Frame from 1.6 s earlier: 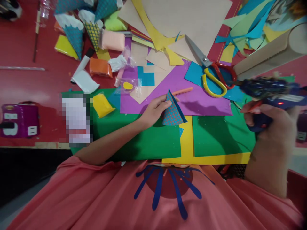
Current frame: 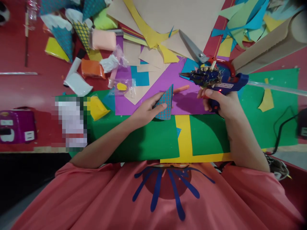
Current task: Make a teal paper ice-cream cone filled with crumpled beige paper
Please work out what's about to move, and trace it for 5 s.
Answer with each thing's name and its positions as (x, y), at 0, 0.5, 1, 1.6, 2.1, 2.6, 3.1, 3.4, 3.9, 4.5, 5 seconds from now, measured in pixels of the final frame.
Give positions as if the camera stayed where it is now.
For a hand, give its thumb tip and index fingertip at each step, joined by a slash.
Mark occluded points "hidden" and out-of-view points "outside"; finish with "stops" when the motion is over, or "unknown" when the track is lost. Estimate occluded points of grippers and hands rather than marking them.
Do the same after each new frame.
teal paper cone with red grid pattern: (166, 105) (164, 101) (164, 102) (164, 102) (164, 102) (164, 101) (163, 100) (163, 100) (162, 99) (161, 98) (161, 97)
dark blue hot glue gun: (218, 82) (210, 88) (208, 90) (208, 90) (208, 90) (207, 91) (204, 93) (203, 93) (202, 95) (200, 96) (199, 96)
left hand: (169, 105)/(172, 95) (165, 104)/(167, 87) (164, 104)/(167, 87) (165, 104)/(167, 87) (165, 104)/(167, 87) (165, 103)/(167, 87) (165, 103)/(167, 88) (165, 103)/(167, 87) (165, 102)/(168, 88) (163, 101)/(166, 87) (162, 100)/(166, 87)
right hand: (202, 89)/(202, 96) (195, 96)/(198, 102) (191, 97)/(199, 105) (191, 98)/(200, 105) (190, 97)/(201, 105) (189, 99)/(200, 106) (187, 100)/(199, 107) (187, 102)/(199, 108) (186, 103)/(198, 108) (186, 104)/(197, 108) (185, 105)/(194, 108)

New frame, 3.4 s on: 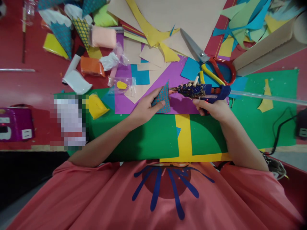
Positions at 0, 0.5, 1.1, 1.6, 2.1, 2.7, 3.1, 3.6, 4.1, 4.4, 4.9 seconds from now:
teal paper cone with red grid pattern: (163, 99) (162, 98) (162, 97) (161, 96) (160, 94) (158, 93) (157, 91) (156, 89) (154, 88) (153, 87) (152, 86)
dark blue hot glue gun: (204, 93) (203, 94) (201, 95) (200, 96) (199, 97) (197, 98) stops
left hand: (165, 102)/(167, 87) (165, 102)/(169, 88) (163, 100)/(166, 86) (163, 99)/(166, 86) (162, 98)/(167, 85) (162, 95)/(165, 82) (161, 93)/(163, 83) (159, 93)/(163, 81) (158, 92)/(160, 81) (157, 90)/(160, 78) (155, 88)/(158, 77)
right hand: (188, 101)/(199, 107) (186, 102)/(198, 107) (186, 103)/(197, 108) (186, 105)/(195, 108) (185, 106)/(189, 107) (183, 107)/(189, 107) (182, 107)/(192, 109) (183, 108)/(192, 109) (182, 110)/(189, 110) stops

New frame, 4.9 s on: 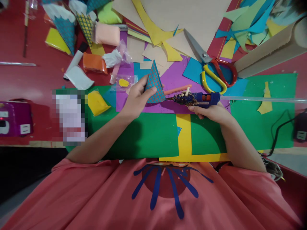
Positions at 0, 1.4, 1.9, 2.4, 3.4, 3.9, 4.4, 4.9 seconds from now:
teal paper cone with red grid pattern: (154, 84) (166, 99) (173, 93) (176, 91) (177, 96) (184, 101) (178, 118) (184, 123)
dark blue hot glue gun: (198, 99) (266, 111) stops
left hand: (157, 87)/(161, 76) (169, 103)/(173, 88) (176, 94)/(175, 80) (174, 92)/(171, 88) (172, 92)/(170, 89) (174, 99)/(176, 92) (179, 104)/(184, 100) (182, 108)/(177, 106)

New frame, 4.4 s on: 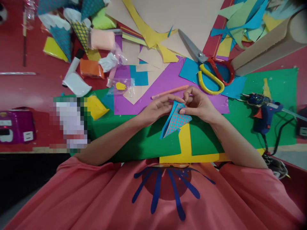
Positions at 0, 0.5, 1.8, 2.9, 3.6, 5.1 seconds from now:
teal paper cone with red grid pattern: (175, 119) (181, 124) (177, 114) (181, 116) (178, 116) (177, 116)
left hand: (175, 106)/(180, 101) (178, 110)/(173, 108) (168, 106)/(165, 105) (177, 109)/(170, 105) (178, 106)/(167, 103) (177, 108)/(172, 105)
right hand: (178, 113)/(186, 101) (178, 112)/(185, 105) (185, 97)/(184, 106) (181, 104)/(186, 103) (176, 104)/(184, 106) (175, 103)/(182, 107)

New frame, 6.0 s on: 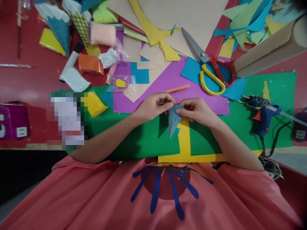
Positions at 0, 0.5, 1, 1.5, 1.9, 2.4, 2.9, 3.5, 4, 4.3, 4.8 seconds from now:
teal paper cone with red grid pattern: (174, 118) (174, 117) (172, 120) (174, 109) (175, 100) (179, 100) (181, 95) (180, 98) stops
left hand: (177, 106)/(173, 106) (175, 104)/(173, 102) (176, 107)/(174, 102) (177, 107)/(175, 95) (174, 105)/(179, 93) (173, 105)/(183, 96) (170, 97)/(171, 87) (169, 98)/(174, 89) (171, 100)/(173, 98) (171, 100)/(174, 98) (170, 102)/(172, 103)
right hand: (172, 113)/(178, 115) (172, 112)/(180, 115) (171, 116)/(175, 116) (176, 103)/(180, 107) (182, 97)/(184, 99) (181, 97)/(183, 103) (190, 92)/(194, 99) (186, 94)/(187, 100) (185, 95)/(183, 98) stops

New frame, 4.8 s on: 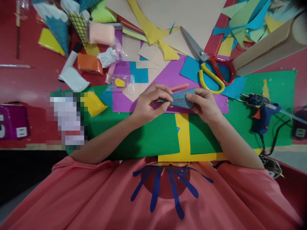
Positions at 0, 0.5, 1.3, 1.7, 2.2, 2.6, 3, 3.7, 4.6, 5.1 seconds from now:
teal paper cone with red grid pattern: (181, 98) (183, 98) (186, 95) (186, 96) (185, 102) (185, 103) (188, 95) (187, 93) (185, 95) (180, 95)
left hand: (169, 101)/(172, 101) (171, 103)/(173, 104) (170, 103)/(174, 99) (171, 101)/(173, 100) (169, 109)/(171, 110) (168, 112)/(170, 111) (161, 96)/(163, 97) (171, 99)/(172, 95) (172, 103)/(171, 100) (172, 100)/(171, 94)
right hand: (183, 95)/(184, 99) (179, 99)/(179, 100) (183, 96)/(184, 97) (184, 96)/(185, 96) (183, 101)/(185, 102) (183, 102)/(184, 102) (185, 93)/(188, 94) (182, 96)/(184, 98) (179, 100)/(184, 94) (182, 97)/(180, 96)

